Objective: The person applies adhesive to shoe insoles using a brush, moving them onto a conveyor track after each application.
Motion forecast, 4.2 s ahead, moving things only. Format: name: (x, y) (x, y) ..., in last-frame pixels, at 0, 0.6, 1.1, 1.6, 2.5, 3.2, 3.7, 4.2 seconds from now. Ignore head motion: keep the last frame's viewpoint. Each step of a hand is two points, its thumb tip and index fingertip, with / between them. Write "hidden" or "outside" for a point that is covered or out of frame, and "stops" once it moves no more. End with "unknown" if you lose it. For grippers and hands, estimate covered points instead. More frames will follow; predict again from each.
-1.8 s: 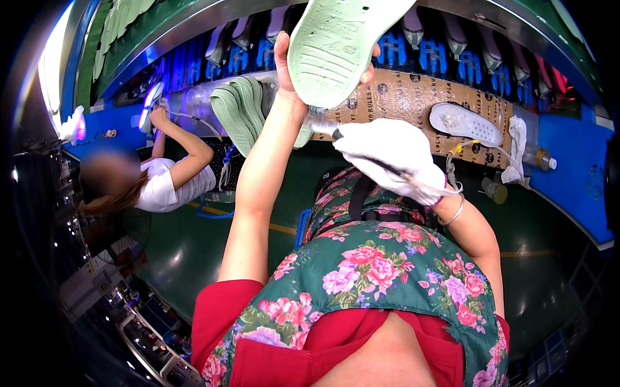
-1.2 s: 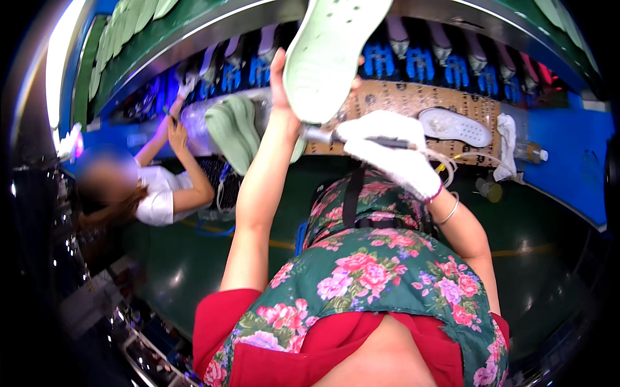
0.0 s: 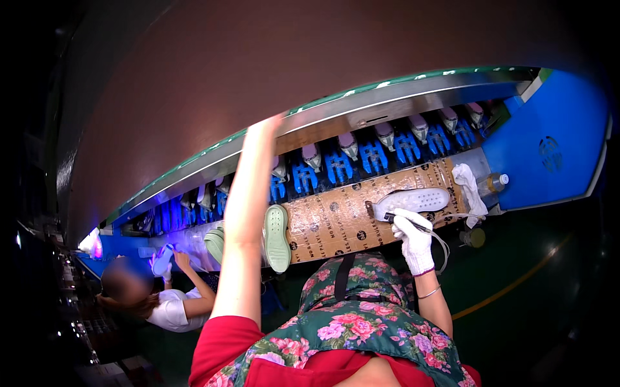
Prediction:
glue brush with feed tube: (389, 217) (378, 205) (317, 223) (301, 225) (276, 244) (278, 256) (281, 265) (303, 242)
pale green insole: hidden (208, 130) (318, 258) (308, 240) (283, 234) (253, 225) (253, 210) (287, 181)
left hand: (270, 65)/(289, 66) (164, 167)/(159, 163) (286, 220)/(298, 220) (272, 237)/(319, 220) (248, 237)/(285, 208) (225, 232)/(283, 221) (218, 211)/(274, 204) (242, 170)/(279, 155)
right hand: (398, 219)/(398, 211) (390, 202)/(387, 195) (327, 224)/(320, 210) (308, 231)/(305, 219) (289, 253)/(281, 245) (292, 266)/(282, 261) (293, 276)/(280, 273) (297, 247)/(293, 241)

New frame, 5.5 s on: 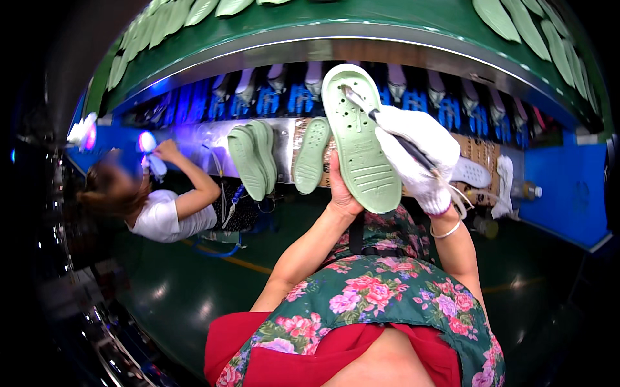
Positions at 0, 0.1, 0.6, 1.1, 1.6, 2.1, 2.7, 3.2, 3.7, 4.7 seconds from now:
glue brush with feed tube: (380, 119) (391, 117) (366, 134) (358, 151) (350, 163) (359, 163) (352, 179) (388, 146) (447, 162) (415, 161)
pale green insole: (360, 138) (367, 143) (360, 135) (338, 112) (327, 100) (344, 98) (364, 101) (374, 108) (355, 116) (451, 0)
left hand: (326, 151)/(365, 135) (336, 155)/(372, 141) (332, 145)/(369, 133) (300, 128)/(354, 100) (294, 110)/(349, 92) (296, 97)/(362, 85) (312, 78)/(386, 87) (336, 99)/(376, 97) (288, 147)/(378, 111) (275, 18)/(270, 15)
right hand: (384, 137)/(385, 120) (390, 138)/(390, 120) (371, 159)/(369, 137) (361, 166)/(361, 147) (353, 177)/(348, 163) (360, 175)/(359, 162) (358, 197)/(350, 187) (394, 155)/(394, 141) (456, 170)/(453, 152) (424, 166)/(423, 156)

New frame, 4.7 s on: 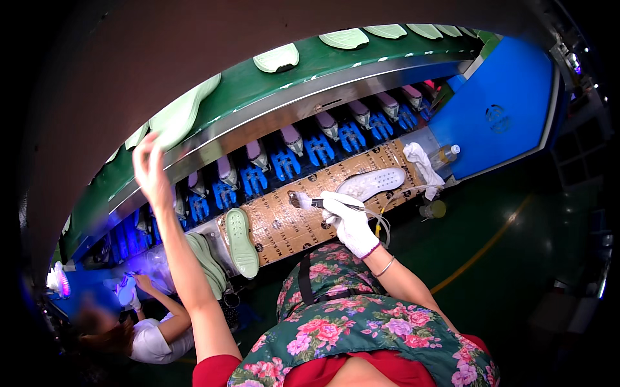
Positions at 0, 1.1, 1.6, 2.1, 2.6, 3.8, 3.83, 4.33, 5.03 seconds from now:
glue brush with feed tube: (320, 203) (261, 216) (250, 221) (245, 252) (243, 261) (262, 184) (262, 175) (242, 188) (238, 219)
pale green insole: (182, 111) (273, 242) (263, 248) (244, 235) (211, 228) (206, 131) (205, 125) (226, 210) (254, 222)
left hand: (156, 147)/(152, 145) (238, 246)/(283, 220) (229, 253)/(265, 223) (214, 243)/(244, 212) (188, 242)/(234, 210) (158, 135)/(196, 101) (155, 135)/(188, 100) (196, 225)/(225, 187) (234, 242)/(261, 213)
right hand: (329, 202)/(325, 195) (270, 224)/(262, 214) (261, 232)/(252, 223) (260, 261)/(248, 256) (259, 269)/(246, 263) (276, 179)/(265, 169) (274, 171)/(263, 162) (259, 183)/(249, 171) (263, 234)/(256, 223)

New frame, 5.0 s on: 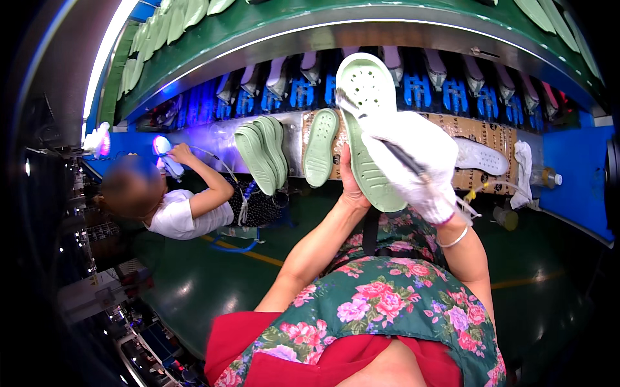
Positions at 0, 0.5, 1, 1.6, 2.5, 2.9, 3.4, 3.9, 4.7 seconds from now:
glue brush with feed tube: (368, 123) (387, 105) (359, 156) (367, 157) (384, 143) (422, 100) (473, 142) (434, 150) (385, 129)
pale green insole: (372, 134) (360, 113) (350, 88) (371, 73) (370, 75) (378, 109) (382, 20) outside outside
left hand: (342, 144)/(380, 127) (320, 122)/(361, 102) (313, 103)/(372, 80) (320, 72)/(389, 62) (322, 57)/(392, 58) (335, 99)/(383, 95) (313, 23)/(407, 10) outside (297, 118)/(314, 118)
right hand: (389, 153)/(388, 137) (391, 132)/(392, 114) (369, 170)/(364, 154) (376, 174)/(371, 161) (385, 167)/(383, 152) (421, 121)/(421, 104) (483, 153)/(480, 134) (443, 156)/(443, 145) (399, 134)/(394, 116)

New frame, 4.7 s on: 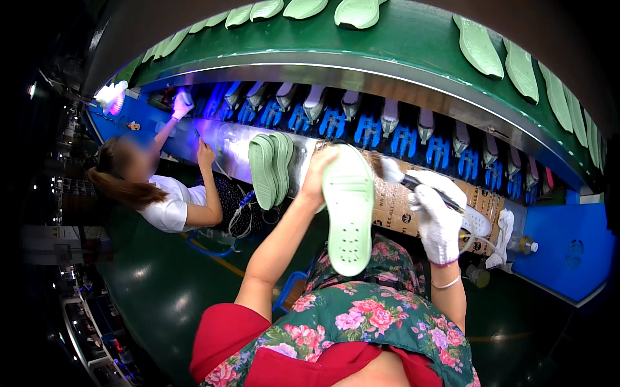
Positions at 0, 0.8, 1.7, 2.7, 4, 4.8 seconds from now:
glue brush with feed tube: (413, 183) (402, 150) (364, 156) (326, 196) (430, 138) (408, 145)
pale green insole: (349, 208) (374, 184) (351, 161) (307, 136) (322, 52) (383, 174)
left hand: (331, 147)/(344, 151) (341, 164)/(397, 173) (317, 145)/(364, 139) (272, 131)/(329, 122) (296, 46)/(345, 23) (352, 176)/(387, 169)
right hand: (423, 190)/(422, 174) (402, 166)/(404, 151) (363, 175)/(364, 163) (331, 212)/(326, 201) (445, 145)/(439, 128) (401, 178)/(407, 152)

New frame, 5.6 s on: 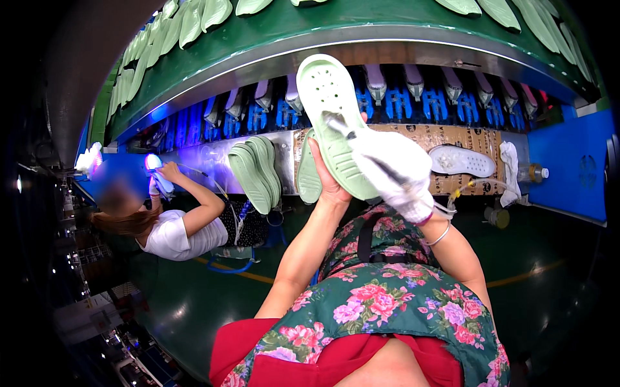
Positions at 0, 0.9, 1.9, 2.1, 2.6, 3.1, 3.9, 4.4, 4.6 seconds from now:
glue brush with feed tube: (356, 139) (354, 159) (346, 195) (353, 182) (387, 152) (429, 157) (409, 161) stops
pale green insole: (336, 126) (327, 109) (357, 106) (357, 101) (357, 129) (385, 11) (392, 1) outside outside
left hand: (301, 137)/(348, 109) (287, 117)/(344, 92) (313, 85)/(375, 88) (312, 91)/(369, 91) (312, 131)/(366, 124) (351, 3)/(389, 2) (298, 8)/outside (266, 14)/(255, 4) outside
right hand: (365, 159)/(361, 143) (357, 181)/(351, 165) (360, 204)/(355, 193) (366, 187)/(364, 174) (398, 160)/(397, 146) (439, 164)/(438, 152) (418, 162)/(417, 154) stops

